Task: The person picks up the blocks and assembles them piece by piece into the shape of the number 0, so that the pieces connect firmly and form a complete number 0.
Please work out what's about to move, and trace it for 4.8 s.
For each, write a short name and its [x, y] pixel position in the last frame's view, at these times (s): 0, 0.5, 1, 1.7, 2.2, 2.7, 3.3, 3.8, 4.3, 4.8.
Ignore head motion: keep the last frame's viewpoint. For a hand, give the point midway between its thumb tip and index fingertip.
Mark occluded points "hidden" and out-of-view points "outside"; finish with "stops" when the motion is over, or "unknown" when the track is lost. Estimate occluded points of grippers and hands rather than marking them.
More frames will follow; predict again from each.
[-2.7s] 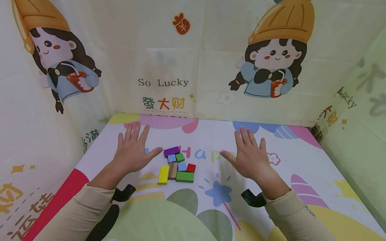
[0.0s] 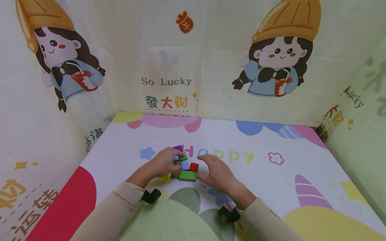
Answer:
light blue square block: [185, 165] [185, 165] [185, 166] [183, 165] [182, 165] [182, 165] [182, 166] [181, 168] [181, 169] [180, 172]
left hand: [183, 166] [184, 168] [184, 167] [181, 166] [180, 166] [180, 166] [180, 167] [180, 168] [179, 171] [179, 175]
right hand: [196, 169] [192, 175] [192, 177] [189, 176] [186, 176] [187, 177] [187, 178] [189, 180] [191, 181] [192, 182]

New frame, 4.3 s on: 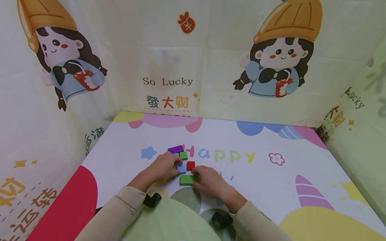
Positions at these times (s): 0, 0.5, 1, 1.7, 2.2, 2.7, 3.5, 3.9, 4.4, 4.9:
long green block: [188, 179] [190, 181] [191, 183] [190, 187] [189, 191] [188, 194] [186, 196] stops
light blue square block: [182, 169] [181, 172] [181, 174] [180, 178] [179, 182] [177, 184] [176, 186] stops
left hand: [180, 171] [180, 175] [180, 178] [179, 181] [178, 185] [177, 188] [175, 191] [174, 191] [173, 192] [175, 195]
right hand: [192, 181] [192, 181] [193, 184] [193, 188] [192, 193] [190, 196] [189, 199] [188, 200] unknown

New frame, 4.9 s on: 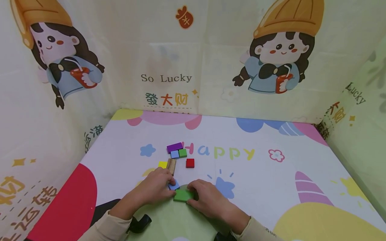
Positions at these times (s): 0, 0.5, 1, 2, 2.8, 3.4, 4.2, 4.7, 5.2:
right hand: [186, 198] [186, 199] [186, 198] [193, 168] [189, 164] [191, 164] [192, 165] stops

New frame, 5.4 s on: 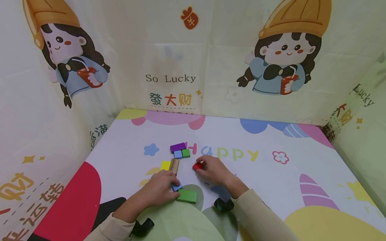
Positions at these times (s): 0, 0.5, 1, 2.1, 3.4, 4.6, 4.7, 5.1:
red square block: [197, 167] [199, 168] [199, 169] [200, 175] [199, 183] [200, 186] stops
right hand: [196, 168] [197, 169] [197, 171] [198, 176] [197, 185] [197, 189] stops

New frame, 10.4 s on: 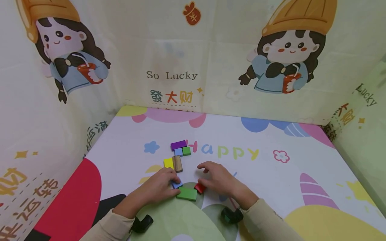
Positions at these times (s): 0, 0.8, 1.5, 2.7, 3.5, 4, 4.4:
long brown wooden block: [177, 164] [177, 164] [177, 164] [178, 165] [186, 164] [191, 165] [194, 166]
right hand: [197, 176] [185, 165] [178, 165] [179, 166] [187, 165] [192, 166] [196, 167]

